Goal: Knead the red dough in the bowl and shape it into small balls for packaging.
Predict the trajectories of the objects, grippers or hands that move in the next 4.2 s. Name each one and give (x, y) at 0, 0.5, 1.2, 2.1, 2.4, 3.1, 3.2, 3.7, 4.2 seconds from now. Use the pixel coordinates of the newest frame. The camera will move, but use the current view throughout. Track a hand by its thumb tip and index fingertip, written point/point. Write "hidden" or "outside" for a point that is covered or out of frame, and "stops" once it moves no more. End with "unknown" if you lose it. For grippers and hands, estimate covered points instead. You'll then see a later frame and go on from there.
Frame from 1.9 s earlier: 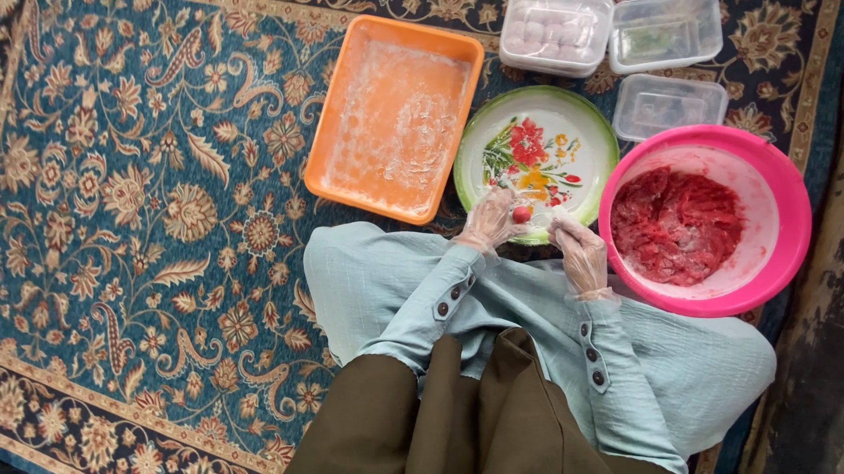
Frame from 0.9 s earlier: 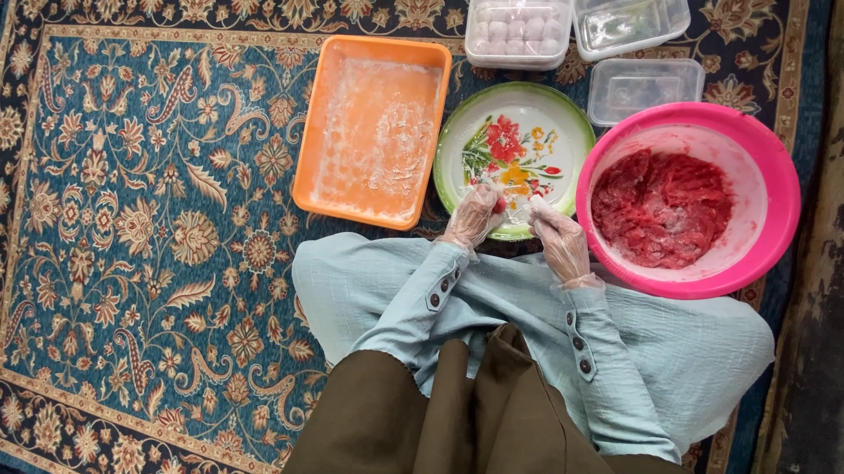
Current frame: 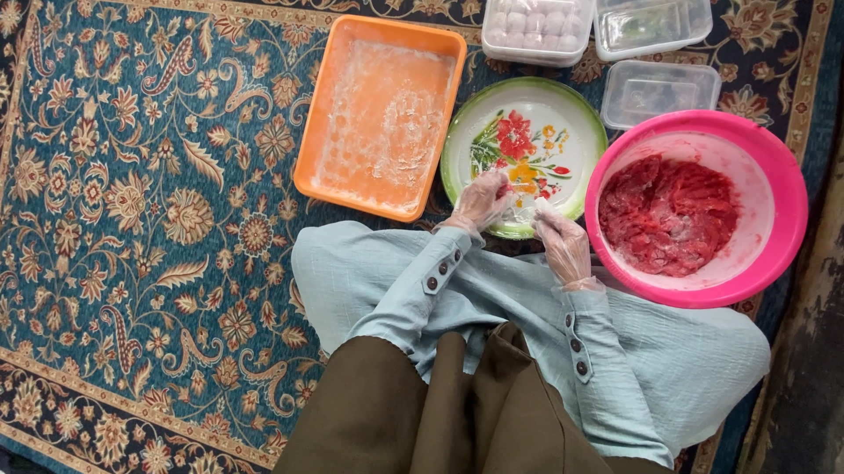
small dough ball: (504, 190) (496, 192) (482, 196) (486, 208) (486, 207) (488, 214) (488, 213) (488, 211) hidden
left hand: (510, 196)/(507, 187) (483, 176)/(483, 177) (466, 180)/(465, 173) stops
right hand: (537, 222)/(535, 211) (513, 201)/(512, 193) (487, 210)/(504, 195) (479, 218)/(478, 198) (498, 207)/(489, 200) (496, 206)/(505, 207) (480, 203)/(486, 185) (490, 224)/(486, 217) (477, 223)/(480, 185)

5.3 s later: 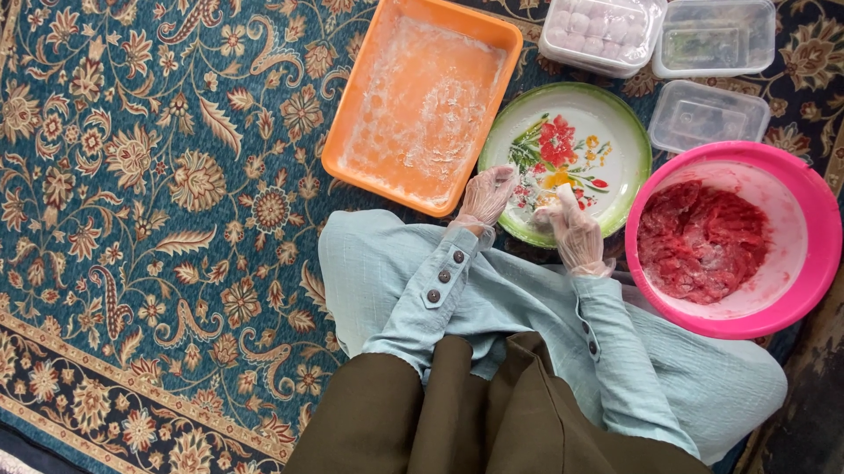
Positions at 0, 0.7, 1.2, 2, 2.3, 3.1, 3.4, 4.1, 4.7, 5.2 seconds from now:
small dough ball: (543, 215) (540, 215) (544, 213) (550, 211) (540, 207) (476, 95) (483, 95) (490, 94) (502, 100) (502, 100)
mass of red dough: (703, 242) (703, 242) (703, 242) (703, 242) (703, 242) (703, 242) (703, 242) (703, 242) (703, 242) (741, 256)
pink plastic bowl: (733, 241) (733, 241) (733, 241) (733, 241) (733, 241) (733, 241) (733, 241) (733, 241) (733, 241) (771, 253)
left hand: (514, 180)/(512, 172) (515, 182)/(513, 173) (517, 182)/(513, 174) (546, 205)/(536, 193) (556, 219)/(546, 199) (481, 100)/(474, 85) (489, 100)/(483, 85) (493, 87)/(491, 93) (538, 159)/(544, 170) (688, 242)/(691, 221)
right hand: (553, 214)/(561, 193) (559, 210)/(561, 194) (524, 216)/(537, 214) (552, 210)/(559, 198) (550, 215)/(567, 189) (559, 216)/(572, 197) (556, 212)/(568, 194) (568, 210)/(570, 201) (735, 227)/(760, 213) (666, 252)/(680, 216)

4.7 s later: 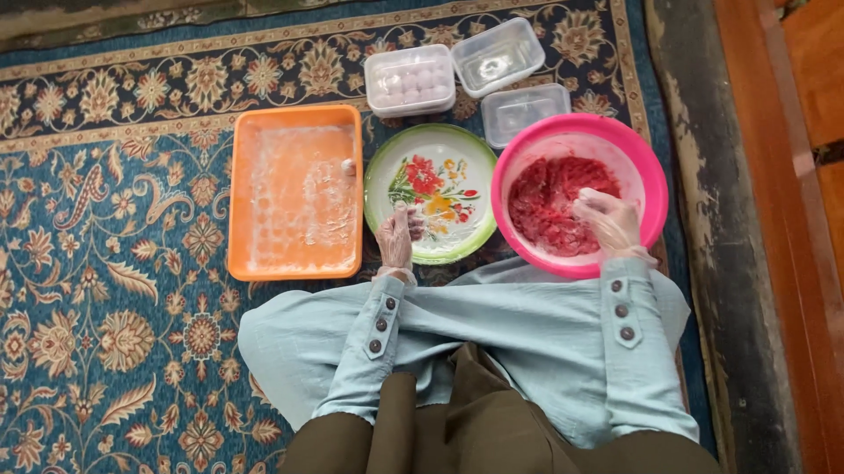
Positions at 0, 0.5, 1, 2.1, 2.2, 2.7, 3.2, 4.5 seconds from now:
mass of red dough: (563, 205) (593, 224) (591, 224) (585, 222) stops
pink plastic bowl: (579, 196) (607, 214) (605, 215) stops
left hand: (404, 205)/(417, 212) (531, 228)/(528, 212) (538, 226)/(539, 206) (527, 227)/(529, 209) (529, 227)/(528, 210) (527, 224)/(530, 208) (533, 220)/(514, 214) (535, 214)/(516, 214)
right hand: (571, 204)/(587, 187) (544, 242)/(537, 210) (551, 235)/(540, 212) (548, 237)/(530, 195) (547, 237)/(533, 198) (545, 243)/(551, 221) (568, 181)/(566, 179) (553, 199)/(556, 194)

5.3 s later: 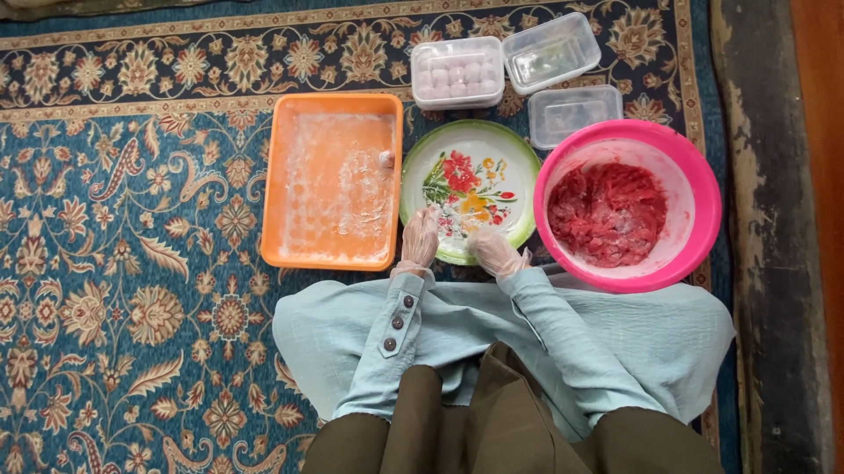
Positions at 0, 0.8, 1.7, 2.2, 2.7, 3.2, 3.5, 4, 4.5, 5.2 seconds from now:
pink plastic bowl: (628, 205) (619, 210) (621, 209) (621, 210) (617, 206) (610, 210) stops
left hand: (435, 208)/(436, 216) (560, 226)/(539, 225) (565, 225)/(545, 226) (577, 226)/(555, 231) (572, 227)/(552, 230) (552, 232)/(537, 230) (551, 229)/(536, 224) (550, 229)/(528, 217) (550, 229)/(528, 218) (554, 231)/(529, 225)
right hand: (506, 260)/(503, 257) (576, 227)/(560, 209) (559, 230)/(565, 217) (565, 207)/(570, 196) (626, 200)/(620, 187) (627, 176)/(636, 188) (624, 178)/(630, 193) (602, 200)/(604, 208) (624, 200)/(625, 187) (603, 162)/(624, 171)

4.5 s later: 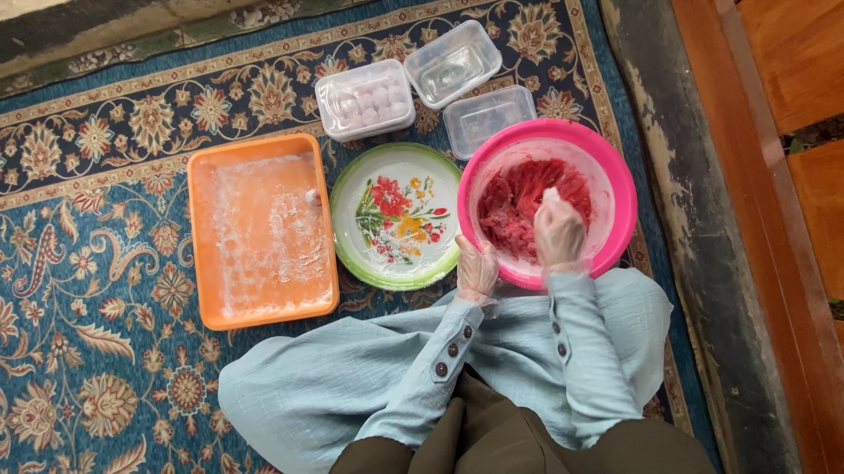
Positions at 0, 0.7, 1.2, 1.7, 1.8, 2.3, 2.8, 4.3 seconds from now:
left hand: (486, 242)/(463, 236) (488, 245)/(465, 242) (490, 244)/(463, 238) (490, 242)/(467, 239) (491, 243)/(469, 240) (495, 248)/(470, 244) (506, 259)/(488, 260) (480, 253)/(465, 252)
right hand: (543, 207)/(544, 193) (520, 170)/(542, 175) (526, 187)/(529, 190) (511, 221)/(512, 213) (512, 226)/(515, 207) (571, 203)/(586, 203) (548, 203)/(556, 182) (503, 228)/(512, 227)

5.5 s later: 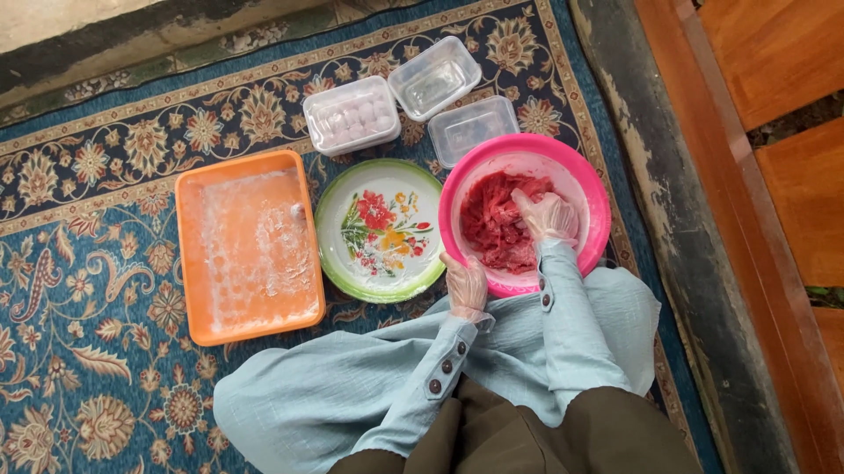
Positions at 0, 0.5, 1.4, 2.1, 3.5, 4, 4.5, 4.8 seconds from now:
right hand: (512, 193)/(538, 204) (507, 211)/(518, 222) (482, 264)/(493, 259) (510, 178)/(527, 181) (490, 244)/(486, 234) (464, 221)/(473, 217) (470, 192)/(481, 202) (472, 246)/(468, 210)

